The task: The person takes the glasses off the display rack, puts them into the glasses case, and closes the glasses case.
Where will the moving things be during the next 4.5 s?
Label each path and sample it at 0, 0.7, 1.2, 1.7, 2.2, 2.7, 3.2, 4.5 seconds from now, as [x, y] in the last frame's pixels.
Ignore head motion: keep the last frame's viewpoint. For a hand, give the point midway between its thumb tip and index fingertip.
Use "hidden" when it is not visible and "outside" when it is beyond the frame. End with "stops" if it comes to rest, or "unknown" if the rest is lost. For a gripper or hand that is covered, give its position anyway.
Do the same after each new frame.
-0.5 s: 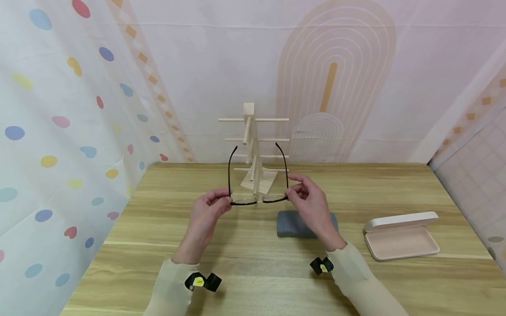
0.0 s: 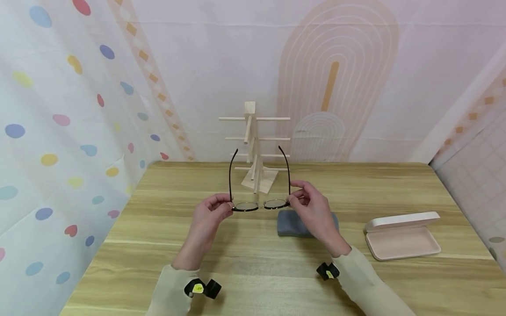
black-framed glasses: [261, 205] [264, 212] [268, 216] [271, 219] [275, 221] [278, 222] [281, 223] [289, 222]
left hand: [222, 202] [225, 211] [228, 218] [231, 221] [234, 223] [236, 223] [240, 222] [248, 216]
right hand: [277, 189] [281, 197] [283, 203] [286, 207] [290, 210] [295, 210] [301, 215] [307, 218]

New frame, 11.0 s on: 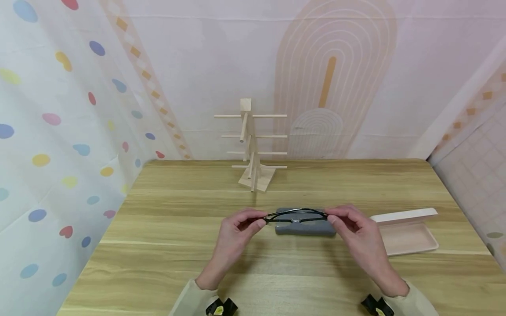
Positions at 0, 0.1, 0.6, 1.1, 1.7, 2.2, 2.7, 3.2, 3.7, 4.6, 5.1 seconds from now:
black-framed glasses: [296, 219] [298, 219] [305, 220] [312, 221] [330, 221] [349, 222] [366, 224] [383, 228] [399, 232] [407, 238] [403, 238]
left hand: [255, 217] [257, 218] [264, 216] [270, 215] [287, 218] [304, 222] [320, 224] [336, 229] [351, 232] [364, 245] [365, 244]
right hand: [315, 214] [317, 214] [324, 215] [332, 216] [349, 217] [368, 215] [385, 214] [399, 220] [415, 224] stops

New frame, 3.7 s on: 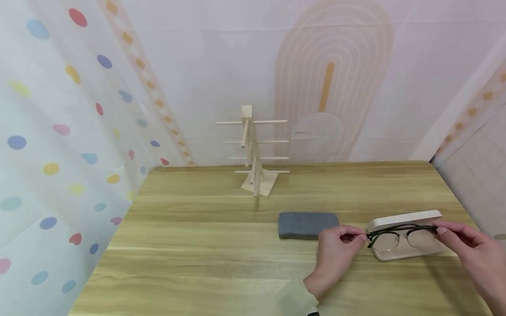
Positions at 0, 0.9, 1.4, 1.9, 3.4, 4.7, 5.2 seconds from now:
left hand: [354, 235] [368, 248] [369, 246] [370, 246] [364, 217] [366, 230] [365, 232]
right hand: [419, 225] [424, 229] [421, 228] [421, 228] [417, 214] [416, 227] [415, 229]

